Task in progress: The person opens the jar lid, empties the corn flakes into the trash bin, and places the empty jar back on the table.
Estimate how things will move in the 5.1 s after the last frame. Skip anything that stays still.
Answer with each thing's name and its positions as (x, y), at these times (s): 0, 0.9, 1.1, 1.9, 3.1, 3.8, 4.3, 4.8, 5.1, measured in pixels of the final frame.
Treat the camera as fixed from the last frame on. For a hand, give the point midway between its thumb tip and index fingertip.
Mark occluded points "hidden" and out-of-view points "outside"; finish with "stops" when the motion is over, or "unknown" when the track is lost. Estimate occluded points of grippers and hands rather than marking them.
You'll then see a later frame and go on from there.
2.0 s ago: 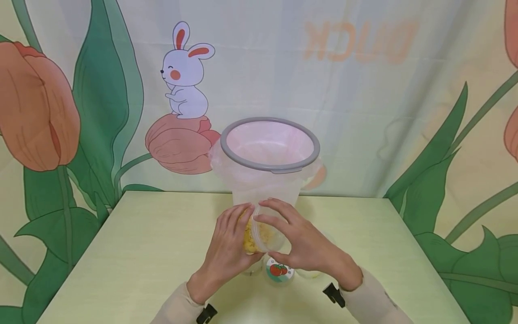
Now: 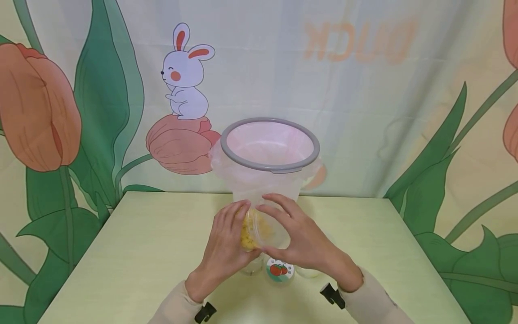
wide clear plastic jar: (252, 229) (239, 216) (236, 213) (222, 207) (210, 204) (206, 204) (205, 205) (202, 205) (201, 205)
clear round jar lid: (270, 227) (278, 230) (276, 233) (256, 258) (229, 291) (224, 300) (223, 297) (224, 290) (223, 288)
yellow corn flakes: (249, 234) (239, 219) (235, 217) (220, 210) (209, 208) (204, 208) (202, 210) (200, 209) (198, 209)
left hand: (252, 220) (236, 210) (232, 208) (220, 202) (210, 200) (205, 201) (204, 202) unknown
right hand: (255, 221) (260, 222) (259, 226) (242, 252) (218, 284) (213, 291) (211, 289) (211, 282) (210, 282)

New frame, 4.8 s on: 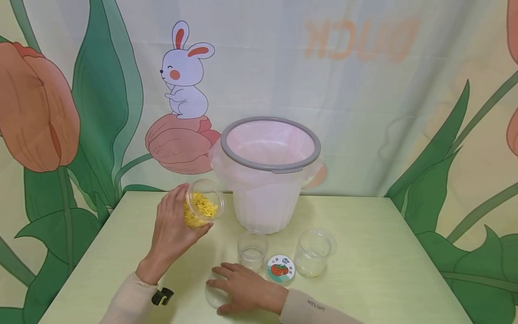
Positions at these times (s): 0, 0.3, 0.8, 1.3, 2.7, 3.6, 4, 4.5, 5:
wide clear plastic jar: (202, 205) (201, 205) (200, 204) (201, 202) (214, 183) (222, 162) (223, 153) (224, 143) (226, 135)
yellow corn flakes: (200, 209) (198, 209) (198, 208) (199, 206) (212, 187) (220, 166) (220, 157) (221, 149) (223, 142)
right hand: (212, 282) (211, 283) (210, 277) (221, 261) (279, 181) (293, 144) (297, 137) stops

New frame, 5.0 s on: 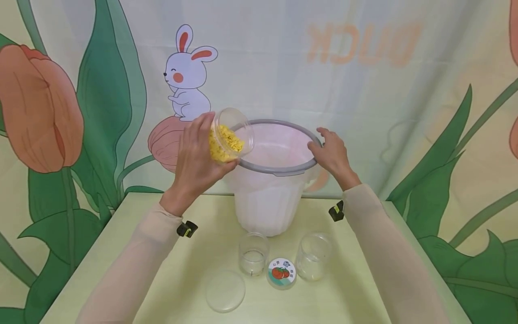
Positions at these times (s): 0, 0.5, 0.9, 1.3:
wide clear plastic jar: (228, 138) (232, 132) (235, 127) (238, 123)
yellow corn flakes: (226, 144) (229, 138) (233, 134) (235, 130)
left hand: (225, 141) (228, 137) (231, 132) (235, 128)

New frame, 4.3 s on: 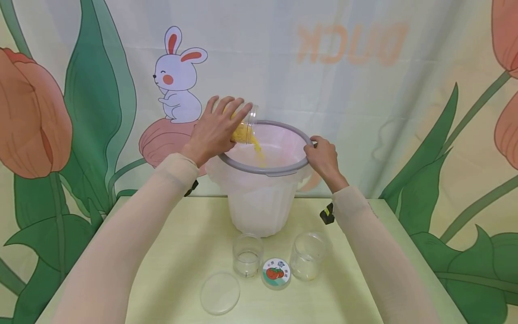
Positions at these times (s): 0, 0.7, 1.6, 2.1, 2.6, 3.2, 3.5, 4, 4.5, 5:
yellow corn flakes: (244, 134) (243, 134) (241, 135) (240, 136) (244, 139) (242, 137) (242, 139) (243, 140) (249, 143) (245, 140)

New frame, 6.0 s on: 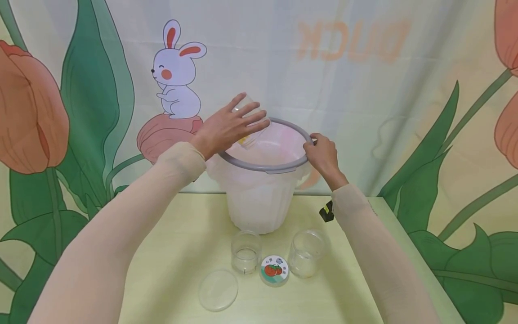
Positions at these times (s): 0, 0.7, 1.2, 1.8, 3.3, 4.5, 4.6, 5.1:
wide clear plastic jar: (246, 122) (247, 125) (248, 127) (253, 122) (246, 117) (240, 109) (239, 109) (234, 110)
left hand: (246, 134) (246, 138) (248, 139) (253, 133) (248, 129) (238, 115) (237, 115) (231, 117)

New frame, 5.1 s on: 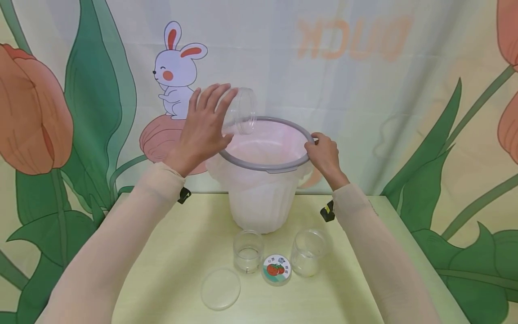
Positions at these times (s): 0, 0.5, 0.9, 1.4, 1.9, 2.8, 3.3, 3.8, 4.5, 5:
wide clear plastic jar: (235, 110) (227, 118) (219, 127) (208, 144) (200, 159) (188, 180) (191, 193) (194, 202) (197, 216) (201, 223)
left hand: (232, 118) (223, 123) (214, 131) (206, 146) (199, 160) (189, 180) (192, 191) (194, 199) (198, 210) (201, 217)
right hand: (299, 141) (299, 141) (298, 141) (299, 139) (293, 133) (284, 143) (283, 159) (282, 179) (276, 205) (270, 220)

